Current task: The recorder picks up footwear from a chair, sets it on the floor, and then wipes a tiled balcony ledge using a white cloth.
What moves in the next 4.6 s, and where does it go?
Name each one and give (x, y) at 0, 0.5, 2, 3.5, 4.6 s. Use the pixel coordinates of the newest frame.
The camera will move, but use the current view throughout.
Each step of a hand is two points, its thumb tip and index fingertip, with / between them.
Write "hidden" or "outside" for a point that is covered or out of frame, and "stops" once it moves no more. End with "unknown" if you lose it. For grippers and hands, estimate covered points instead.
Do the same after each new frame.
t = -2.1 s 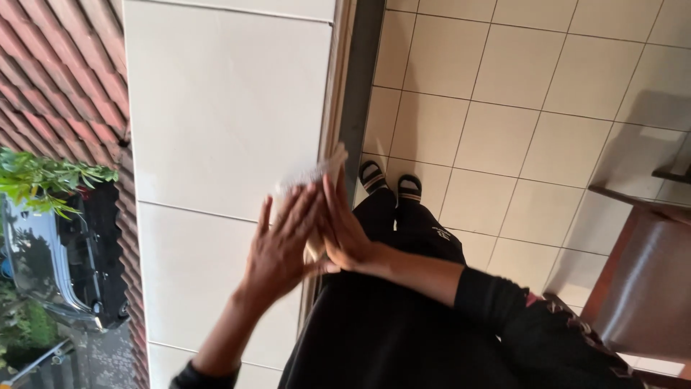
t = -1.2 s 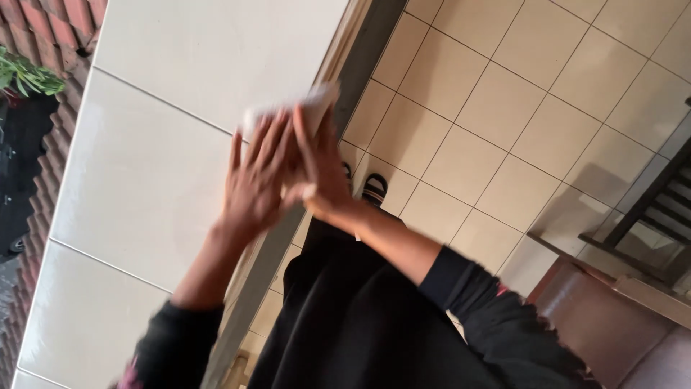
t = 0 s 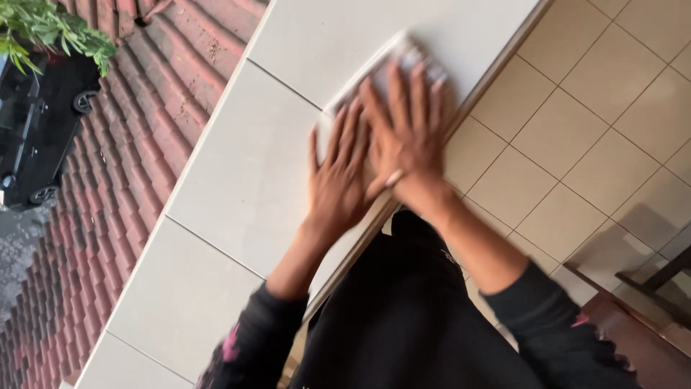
white cloth: (387, 92) (373, 28) hidden hidden (364, 217)
left hand: (399, 175)/(363, 116) (396, 103)/(363, 30) (458, 147)/(445, 74) (478, 170)/(460, 109) (353, 310)/(346, 230)
right hand: (372, 125)/(368, 80) (376, 58)/outside (421, 134)/(435, 100) (456, 144)/(460, 103) (346, 260)/(360, 216)

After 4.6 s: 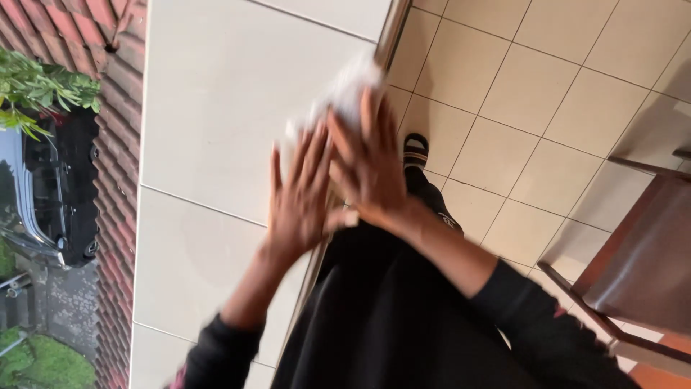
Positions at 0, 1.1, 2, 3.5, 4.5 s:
white cloth: (340, 108) (280, 90) (169, 56) (333, 38) (335, 197)
left hand: (358, 219)/(330, 138) (317, 192)/(268, 114) (237, 139)/(172, 83) (354, 130)/(323, 53) (310, 267)/(302, 236)
right hand: (334, 163)/(336, 110) (274, 135)/(254, 84) (185, 75)/(151, 40) (335, 78)/(325, 34) (318, 220)/(346, 194)

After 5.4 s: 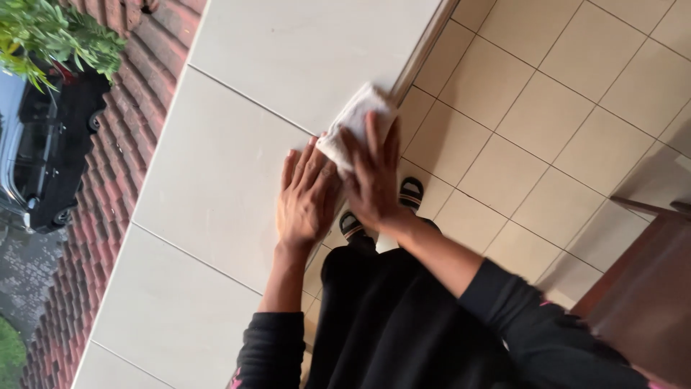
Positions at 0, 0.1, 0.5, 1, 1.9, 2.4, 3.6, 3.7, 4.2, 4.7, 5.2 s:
white cloth: (360, 128) (367, 89) (335, 120) (333, 102) (221, 185) (167, 194) (294, 205) (320, 162) (320, 196) (284, 274) (346, 175)
left hand: (341, 181)/(334, 156) (339, 181)/(335, 146) (276, 215)/(277, 195) (244, 238)/(238, 216) (242, 245)/(233, 233) (241, 246)/(232, 240) (282, 315)/(279, 288) (283, 310)/(282, 287) (284, 309)/(282, 292) (280, 296)/(251, 283) (271, 306)/(249, 284)
right hand: (344, 165)/(346, 127) (354, 122)/(356, 81) (325, 156)/(312, 121) (327, 124)/(324, 85) (225, 220)/(197, 191) (174, 222)/(146, 193) (292, 231)/(276, 204) (316, 189)/(306, 156) (317, 221)/(308, 193) (278, 293)/(283, 270) (330, 186)/(374, 162)

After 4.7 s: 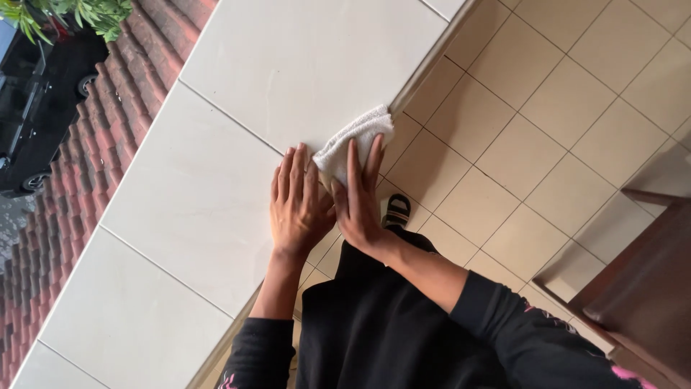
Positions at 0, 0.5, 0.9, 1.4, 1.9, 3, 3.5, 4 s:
white cloth: (354, 146) (435, 47) (405, 86) (353, 163) hidden (277, 195) (260, 136) (275, 36)
left hand: (336, 184)/(312, 157) (332, 184)/(313, 153) (315, 177)/(312, 152) (301, 181)/(306, 153) (296, 185)/(307, 161) (235, 236)/(225, 203) (238, 238)/(213, 204) (238, 238)/(204, 208)
right hand: (341, 173)/(358, 136) (418, 53)/(466, 37) (399, 85)/(433, 71) (342, 172)/(382, 155) (432, 24)/(460, 14) (263, 239)/(241, 204) (252, 177)/(232, 141) (256, 74)/(247, 21)

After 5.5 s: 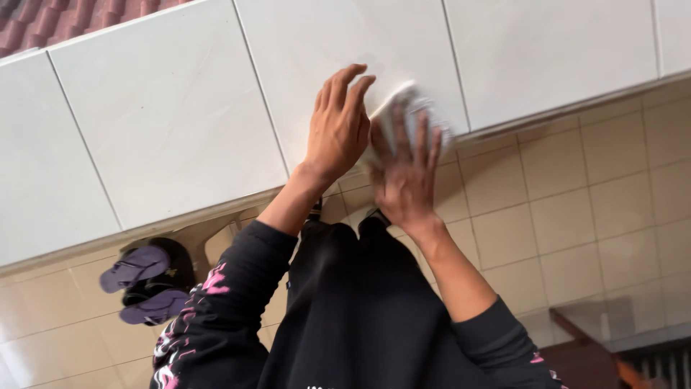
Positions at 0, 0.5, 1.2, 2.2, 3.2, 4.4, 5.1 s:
white cloth: (410, 124) (429, 109) (436, 122) (277, 197) (296, 158) (132, 187) (106, 124)
left hand: (359, 105)/(368, 77) (252, 155)/(254, 133) (249, 152)/(256, 135) (256, 151)/(262, 135) (183, 172)/(186, 161) (75, 193)/(67, 173) (77, 188)/(63, 171)
right hand: (384, 150)/(395, 110) (395, 121)/(422, 86) (419, 124)/(461, 115) (288, 198)/(309, 195) (264, 179)/(279, 142) (103, 203)/(105, 163) (68, 153)/(70, 104)

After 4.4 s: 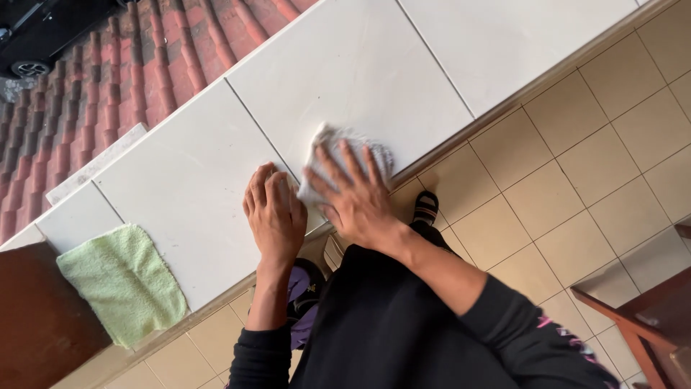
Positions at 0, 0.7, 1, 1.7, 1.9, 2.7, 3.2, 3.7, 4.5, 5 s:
white cloth: (343, 168) (311, 115) (389, 32) (421, 66) (342, 133) (375, 169) (365, 181) (380, 169) (398, 169) (346, 211)
left hand: (291, 192)/(283, 174) (294, 186)/(282, 172) (295, 183)/(284, 171) (295, 183)/(284, 172) (293, 184)/(284, 174) (278, 215)/(273, 204) (281, 220)/(271, 203) (274, 221)/(268, 203) (286, 221)/(275, 203) (284, 219)/(274, 203)
right hand: (321, 191)/(317, 152) (285, 152)/(277, 107) (355, 31)/outside (402, 60)/(419, 26) (313, 166)/(315, 123) (352, 196)/(354, 165) (344, 208)/(341, 178) (364, 191)/(367, 152) (415, 155)/(432, 144) (338, 223)/(369, 203)

